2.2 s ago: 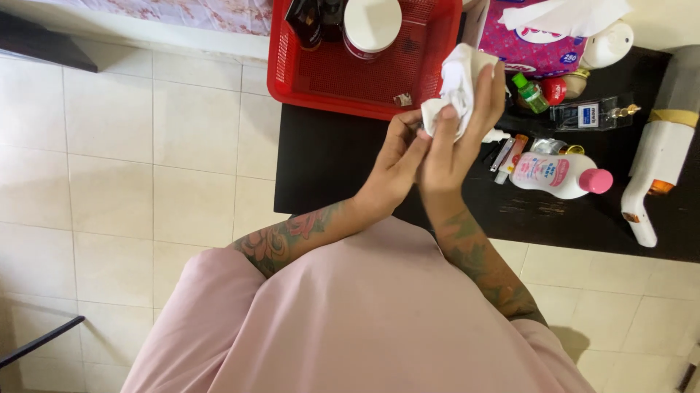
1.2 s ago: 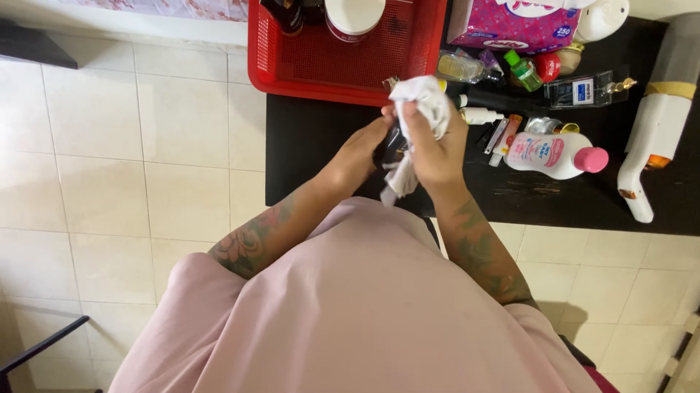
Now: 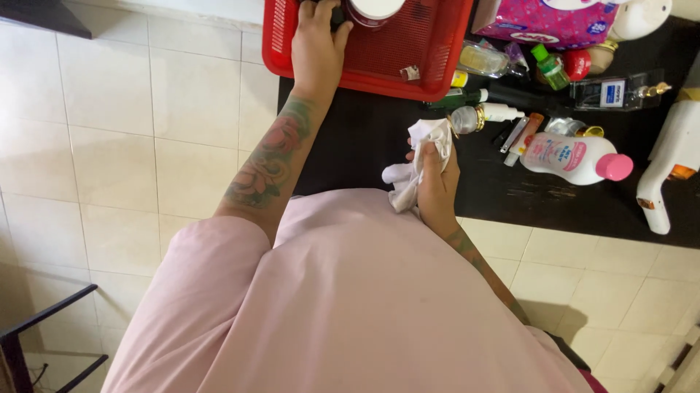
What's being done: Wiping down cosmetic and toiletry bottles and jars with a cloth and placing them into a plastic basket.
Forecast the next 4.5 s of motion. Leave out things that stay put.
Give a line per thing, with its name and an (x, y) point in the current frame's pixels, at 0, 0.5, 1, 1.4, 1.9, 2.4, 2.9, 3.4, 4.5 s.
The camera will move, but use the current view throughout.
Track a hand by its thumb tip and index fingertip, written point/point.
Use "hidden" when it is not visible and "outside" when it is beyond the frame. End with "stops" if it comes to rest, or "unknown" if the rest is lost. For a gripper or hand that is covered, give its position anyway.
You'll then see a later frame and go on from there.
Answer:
white cloth: (422, 155) (410, 171) (497, 206) (531, 193) (537, 159) (557, 186) (552, 184) (542, 184) (512, 178)
round glass bottle with gold lid: (466, 119) (466, 119) (474, 125) (484, 126) (511, 164) (511, 170) (515, 183) (506, 182) (482, 177)
left hand: (348, 21)/(334, 2) (402, 80)/(405, 71) (467, 134)/(486, 108) (490, 144)/(494, 109) (519, 190)/(515, 142) (528, 186)/(524, 155) (526, 182)/(527, 165) (504, 164)/(524, 162) (500, 197)/(483, 162)
right hand: (433, 145)/(424, 132) (413, 174)/(413, 156) (503, 202)/(504, 186) (542, 191)/(545, 168) (541, 165)/(535, 143) (569, 202)/(575, 171) (560, 199)/(562, 169) (541, 190)/(539, 161) (515, 194)/(516, 166)

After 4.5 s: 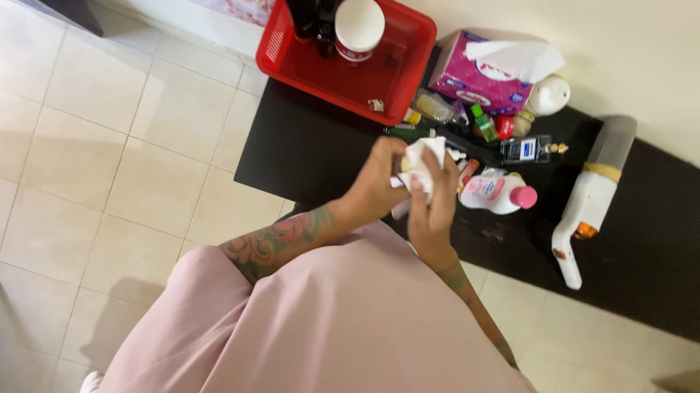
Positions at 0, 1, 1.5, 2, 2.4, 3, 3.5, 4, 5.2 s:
white cloth: (423, 164) (376, 146) (361, 128) (350, 160) (362, 175) (417, 208) (451, 159) (446, 179) (466, 153)
round glass bottle with gold lid: (402, 166) (372, 140) (359, 129) (307, 42) (299, 40) stops
small clear vial with black cap: (379, 164) (379, 164) (379, 164) (379, 164) (379, 164) (386, 153) (405, 150) (429, 147) hidden
left hand: (417, 190)/(406, 153) (370, 136)/(384, 141) (352, 113)/(361, 111) (305, 42)/(301, 17) (308, 40)/(299, 20) (384, 158)/(396, 148) (433, 183)/(444, 156) (427, 174)/(435, 143) (440, 177)/(452, 152)
right hand: (424, 177)/(428, 154) (382, 144)/(379, 128) (351, 133)/(365, 112) (349, 154)/(355, 145) (354, 183)/(367, 168) (417, 208)/(427, 198) (451, 171)/(457, 148) (442, 197)/(445, 176) (451, 177)/(467, 151)

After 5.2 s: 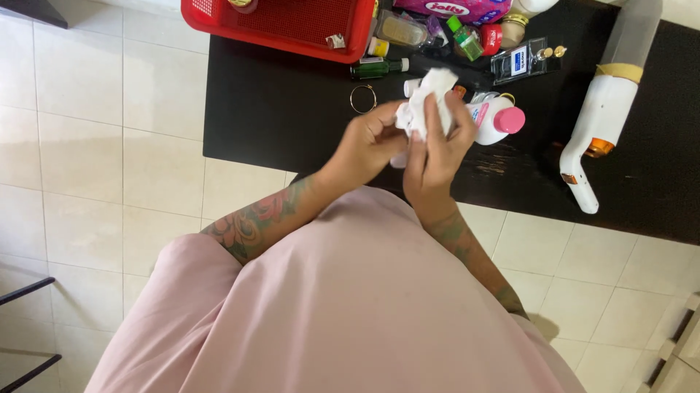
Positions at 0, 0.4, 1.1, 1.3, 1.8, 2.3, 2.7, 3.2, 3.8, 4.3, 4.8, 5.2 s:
white cloth: (429, 103) (412, 117) (423, 117) (423, 109) (429, 96) (408, 121) (391, 138) (381, 135) (383, 131) (393, 125) (408, 127) (440, 57)
small clear vial with black cap: hidden (410, 81) hidden hidden hidden (432, 86) (405, 80) (375, 73) (333, 41) stops
dark green bottle with white cap: (378, 69) (378, 69) (378, 69) (378, 69) (378, 69) (378, 69) (378, 69) (378, 69) (378, 69) (392, 60) (404, 62) (415, 61)
left hand: (406, 135)/(416, 103) (399, 129)/(406, 74) (412, 146)/(422, 126) (405, 133)/(415, 110) (407, 130)/(417, 108) (403, 127)/(412, 114) (390, 96)/(393, 89) (365, 48)/(369, 55) (324, 38)/(327, 34) (385, 82)/(391, 62) (387, 83)/(400, 48) (414, 83)/(422, 70)
right hand: (417, 134)/(429, 101) (409, 141)/(420, 107) (425, 132)/(435, 101) (415, 129)/(428, 98) (422, 114)/(438, 79) (440, 102)/(417, 93) (404, 107)/(391, 113) (383, 112)/(376, 115) (386, 110)/(376, 113) (392, 122)/(395, 114) (413, 125)/(424, 105) (428, 90)/(444, 60)

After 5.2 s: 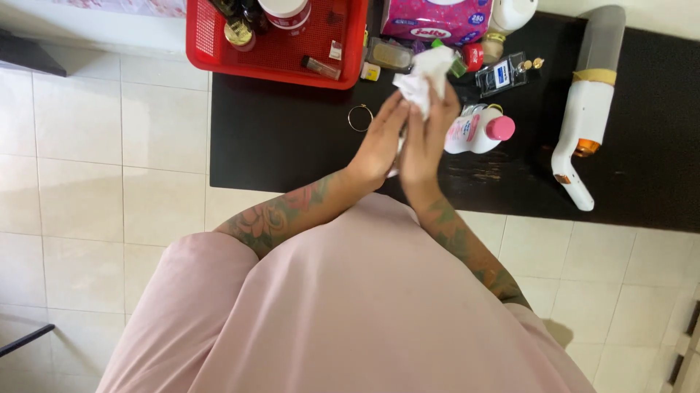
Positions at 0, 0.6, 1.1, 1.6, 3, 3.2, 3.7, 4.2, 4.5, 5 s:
white cloth: (423, 81) (426, 107) (460, 102) (408, 109) (385, 155) (385, 155) (383, 154) (415, 152) (420, 146) (411, 130)
dark green bottle with white cap: (399, 85) (420, 84) (430, 151) hidden (226, 60) (228, 56) (224, 63) stops
thin gold bangle: (360, 118) (360, 118) (360, 118) (360, 118) (360, 118) (360, 118) (360, 118) (371, 127) (390, 125) (395, 139)
left hand: (402, 105)/(407, 92) (400, 110)/(409, 89) (429, 125)/(440, 135) (388, 113)/(413, 112) (238, 66)/(216, 48) (238, 65)/(214, 43) (325, 90)/(323, 79) (373, 140)/(375, 110) (387, 132)/(384, 114) (390, 143)/(402, 132)
right hand: (415, 111)/(427, 83) (422, 132)/(438, 96) (461, 100)/(469, 83) (409, 142)/(417, 109) (389, 151)/(390, 152) (389, 151)/(390, 152) (389, 149)/(389, 149) (426, 151)/(424, 148) (439, 143)/(429, 138) (408, 143)/(407, 125)

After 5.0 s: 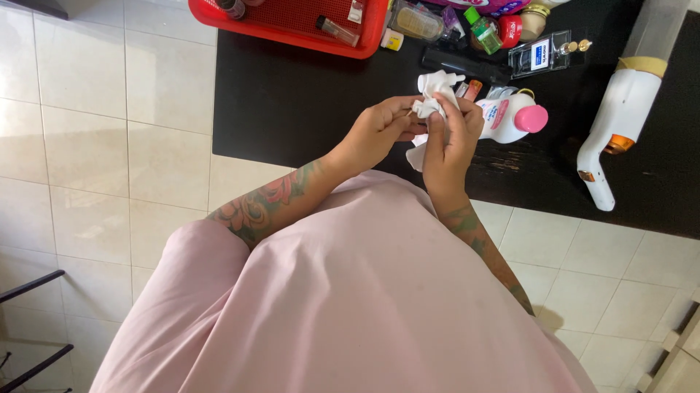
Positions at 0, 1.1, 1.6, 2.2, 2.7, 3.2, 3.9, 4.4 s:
white cloth: (434, 104) (429, 129) (424, 145) (431, 103) (423, 152) (421, 147) (412, 131) (401, 126)
thin gold bangle: (413, 112) (408, 120) (431, 90) (428, 104) (425, 117) (428, 113) (374, 50) hidden
left hand: (409, 116)/(423, 106) (406, 127)/(411, 118) (419, 108)/(421, 107) (417, 131)/(412, 132) (420, 126)/(429, 123) (416, 121)/(421, 121) (368, 33)/(374, 21) (354, 3)/(355, 4)
right hand: (429, 118)/(431, 97) (423, 129)/(433, 121) (439, 114)/(434, 110) (433, 116)/(431, 100) (451, 107)/(433, 121) (445, 115)/(433, 122) (412, 116)/(416, 112) (398, 115)/(401, 113)

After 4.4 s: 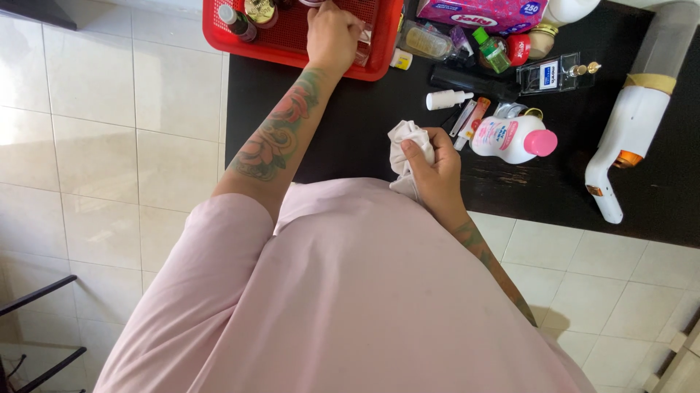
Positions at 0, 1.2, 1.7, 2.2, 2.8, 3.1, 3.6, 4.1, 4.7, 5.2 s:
white cloth: (408, 153) (414, 159) (444, 156) (444, 138) (440, 134) (456, 132) (462, 132) (436, 168) (417, 140) (399, 177)
slim frosted bottle with gold cap: hidden hidden (419, 110) (423, 142) (428, 124) (439, 150) (441, 161) (426, 161) (396, 131) (372, 109)
left hand: (358, 24)/(359, 24) (369, 83)/(418, 27) (409, 122)/(432, 82) (423, 159)/(422, 121) (424, 154)/(427, 127) (429, 164)/(429, 136) (429, 165)/(440, 140) (422, 147)/(435, 159) (401, 127)/(427, 131) (360, 96)/(378, 101)
right hand: (406, 143)/(408, 139) (413, 149)/(417, 144) (464, 142)/(457, 136) (441, 148)/(451, 118) (434, 161)/(452, 127) (459, 151)/(467, 118) (461, 152)/(471, 117) (454, 146)/(453, 128) (414, 162)/(425, 140) (403, 170)/(410, 155)

